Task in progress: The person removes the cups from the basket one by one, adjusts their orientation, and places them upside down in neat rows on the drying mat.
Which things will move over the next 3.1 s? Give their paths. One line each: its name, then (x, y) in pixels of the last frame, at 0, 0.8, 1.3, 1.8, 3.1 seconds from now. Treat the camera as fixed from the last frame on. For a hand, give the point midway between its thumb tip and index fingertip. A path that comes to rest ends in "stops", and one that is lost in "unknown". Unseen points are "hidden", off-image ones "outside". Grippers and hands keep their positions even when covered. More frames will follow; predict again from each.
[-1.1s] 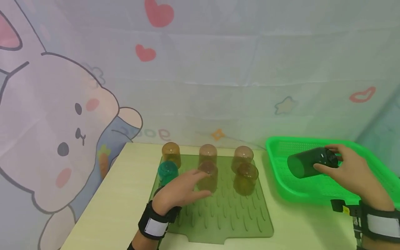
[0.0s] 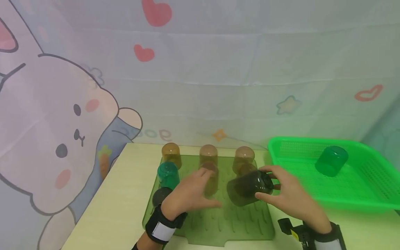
dark gray translucent cup: (249, 187) (231, 193) (232, 196) (224, 202) (207, 207)
left hand: (223, 183) (230, 192) (232, 194) (226, 196) (213, 200)
right hand: (257, 177) (239, 185) (239, 188) (253, 176) (265, 172)

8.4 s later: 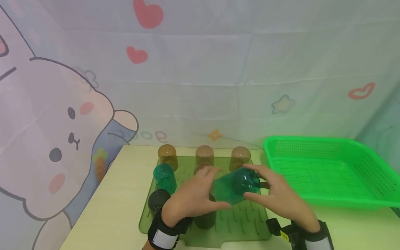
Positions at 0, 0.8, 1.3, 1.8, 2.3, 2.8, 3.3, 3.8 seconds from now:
teal translucent cup: (236, 186) (235, 187) (238, 190) (249, 188) (250, 202) (246, 209) stops
left hand: (229, 181) (231, 184) (233, 187) (224, 183) (207, 184) (200, 187) stops
right hand: (245, 174) (241, 174) (239, 182) (250, 178) (249, 192) (243, 198) stops

